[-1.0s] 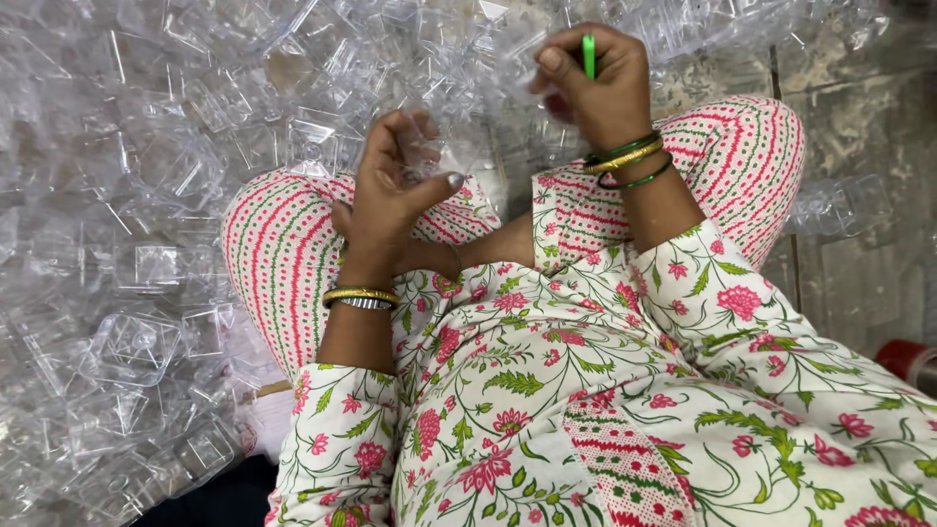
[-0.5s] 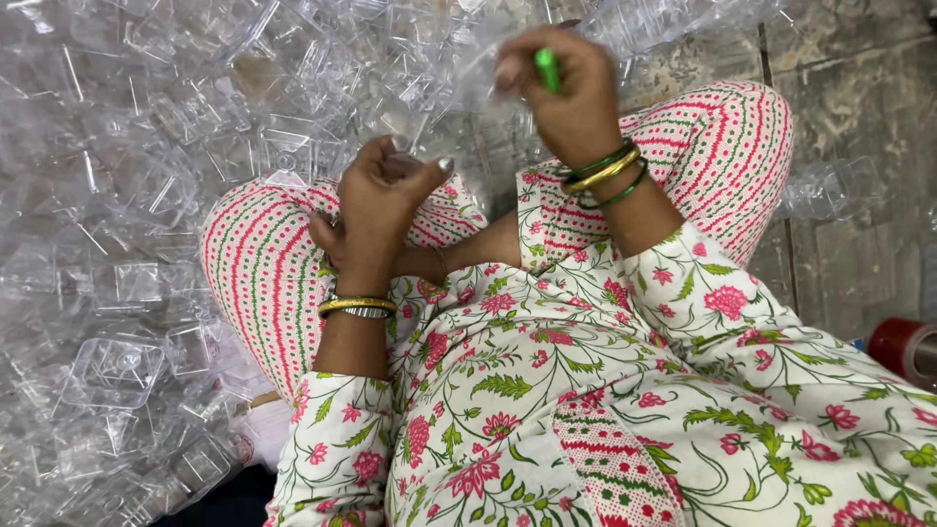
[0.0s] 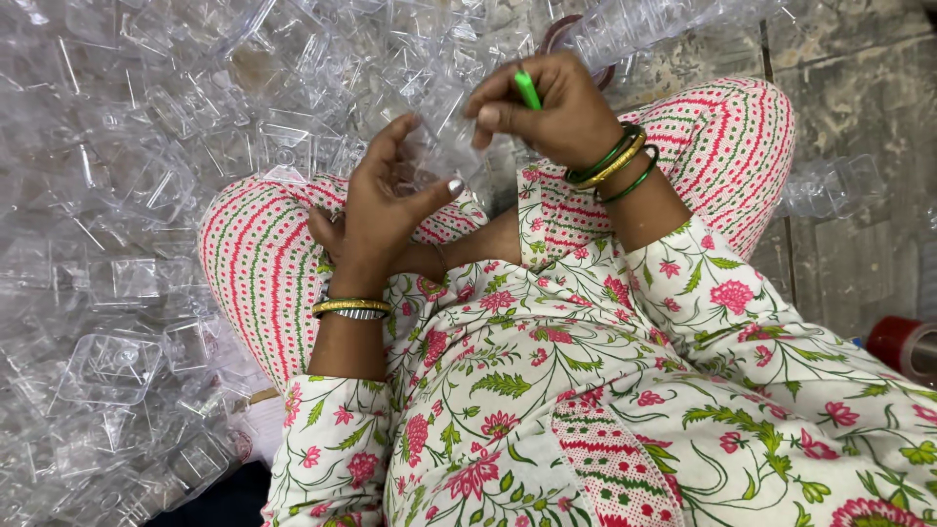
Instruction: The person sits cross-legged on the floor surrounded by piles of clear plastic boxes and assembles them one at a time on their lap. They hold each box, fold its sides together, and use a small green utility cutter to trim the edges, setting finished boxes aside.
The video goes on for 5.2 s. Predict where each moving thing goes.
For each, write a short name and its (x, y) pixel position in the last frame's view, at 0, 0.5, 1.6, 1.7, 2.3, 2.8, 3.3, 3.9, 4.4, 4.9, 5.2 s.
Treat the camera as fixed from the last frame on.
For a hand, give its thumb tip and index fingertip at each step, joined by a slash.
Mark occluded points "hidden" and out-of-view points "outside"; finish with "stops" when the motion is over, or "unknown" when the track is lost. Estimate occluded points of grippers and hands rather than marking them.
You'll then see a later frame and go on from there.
green utility cutter: (527, 91) (516, 113) (540, 96) (568, 54) (540, 58) (563, 61) (493, 89) (502, 122) (512, 70) (461, 113) (478, 129)
stack of clear plastic boxes: (439, 146) (431, 149) (444, 142) (446, 145) (432, 137) (434, 136) (427, 115) (466, 194) (447, 157) (445, 155) (439, 162)
left hand: (453, 184)/(416, 118) (448, 189)/(405, 111) (458, 190)/(418, 118) (453, 190)/(417, 113) (444, 178)/(405, 115) (444, 189)/(400, 114) (430, 189)/(393, 113) (448, 192)/(466, 162) (444, 176)/(439, 158) (463, 184)/(425, 148) (458, 180)/(423, 153)
right hand: (484, 119)/(476, 110) (517, 128)/(530, 110) (497, 99)/(489, 95) (514, 41)/(500, 37) (501, 56)/(506, 42) (515, 57)/(502, 34) (474, 92)/(472, 74) (458, 153)/(457, 117) (483, 85)/(481, 38) (459, 121)/(472, 114) (453, 170)/(480, 133)

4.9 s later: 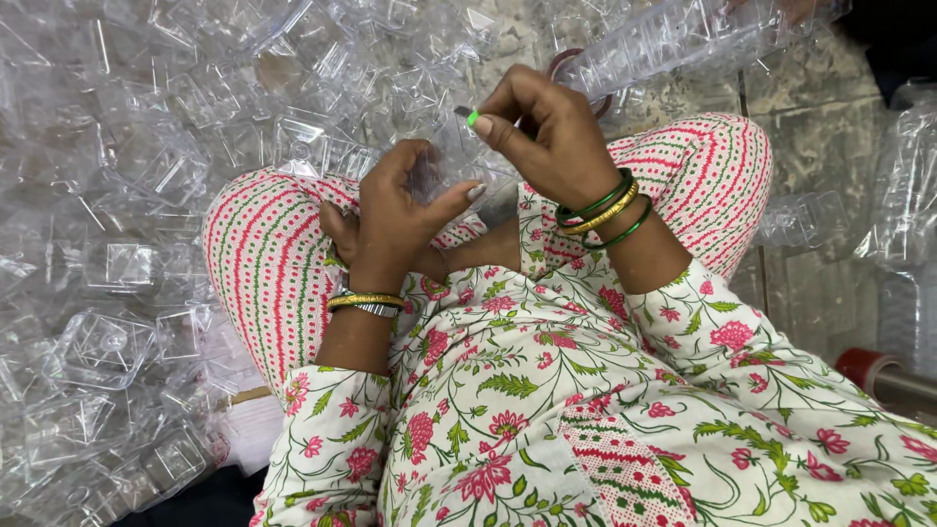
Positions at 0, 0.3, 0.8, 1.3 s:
green utility cutter: (477, 122) (492, 137) (530, 124) (506, 127)
stack of clear plastic boxes: (457, 161) (451, 167) (449, 162) (442, 197)
left hand: (471, 191)/(436, 155) (467, 186)/(433, 160) (460, 176)/(438, 158) (412, 165)/(420, 169)
right hand: (475, 129)/(487, 124) (467, 173)/(494, 141) (527, 107)/(530, 106) (499, 208)/(492, 121)

